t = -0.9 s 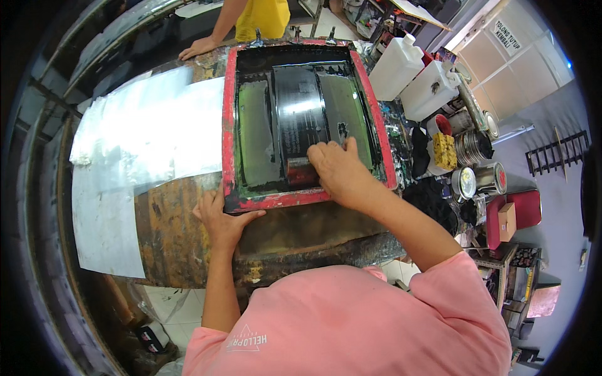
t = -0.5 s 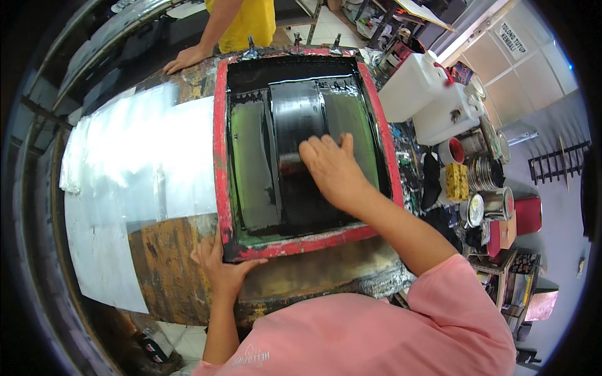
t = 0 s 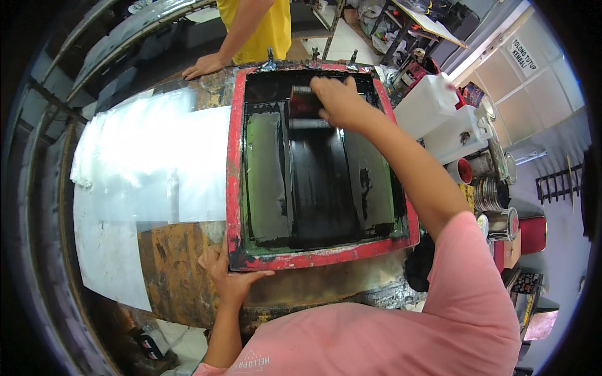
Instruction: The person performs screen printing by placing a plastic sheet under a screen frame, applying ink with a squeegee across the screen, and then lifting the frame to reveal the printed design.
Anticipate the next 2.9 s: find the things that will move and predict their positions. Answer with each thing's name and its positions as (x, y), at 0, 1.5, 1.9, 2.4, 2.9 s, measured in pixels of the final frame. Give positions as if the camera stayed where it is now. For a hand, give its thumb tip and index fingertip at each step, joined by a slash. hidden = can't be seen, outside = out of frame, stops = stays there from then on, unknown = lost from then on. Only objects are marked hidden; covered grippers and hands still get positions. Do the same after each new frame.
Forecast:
ink-stained squeegee: (310, 103) (364, 52) (382, 93) hidden hidden
red wooden screen printing frame: (318, 169) (247, 109) (262, 129) (372, 137) (343, 138)
clear plastic sheet with black print: hidden (175, 174) (140, 182) (140, 182) hidden
clear blank plastic sheet: hidden hidden (169, 171) (257, 172) (254, 169)
left hand: (270, 273)/(231, 238) (157, 221)/(138, 211) (262, 232)/(221, 191) (330, 239)/(304, 187) (327, 240)/(311, 192)
right hand: (325, 111)/(317, 93) (367, 24)/(415, 60) (385, 89)/(401, 46) (368, 89)/(416, 79) (354, 71)/(404, 69)

